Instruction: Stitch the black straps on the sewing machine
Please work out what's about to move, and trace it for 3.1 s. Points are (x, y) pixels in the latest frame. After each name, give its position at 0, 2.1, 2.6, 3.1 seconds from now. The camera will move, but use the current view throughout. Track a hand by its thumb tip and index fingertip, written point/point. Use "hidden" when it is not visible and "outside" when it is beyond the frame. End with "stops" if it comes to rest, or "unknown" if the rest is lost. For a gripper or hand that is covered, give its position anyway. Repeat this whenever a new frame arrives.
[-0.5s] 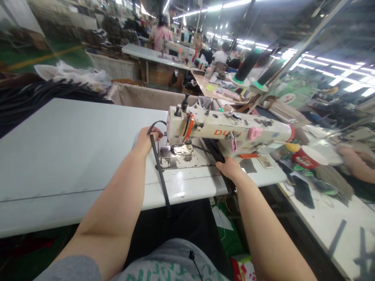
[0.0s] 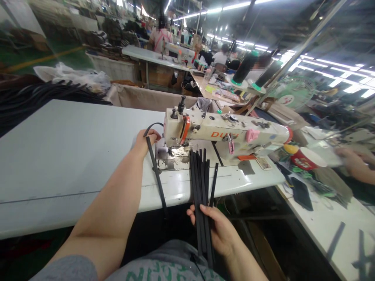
bundle of black straps: (202, 201) (190, 204) (191, 202) (190, 198)
left hand: (156, 138)/(159, 137) (159, 143)/(163, 141) (165, 144)/(168, 140) (169, 146)/(171, 141)
right hand: (197, 204)/(194, 207) (179, 215)/(178, 226) (177, 209)/(179, 213) (176, 206)/(178, 210)

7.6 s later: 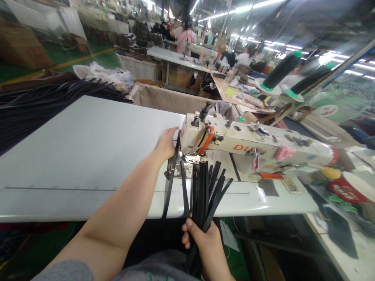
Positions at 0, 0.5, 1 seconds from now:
bundle of black straps: (200, 214) (230, 222) (220, 191)
single long black strap: (172, 169) (169, 175) (163, 182)
right hand: (186, 215)/(189, 221) (216, 230)/(214, 224) (206, 194)/(208, 197)

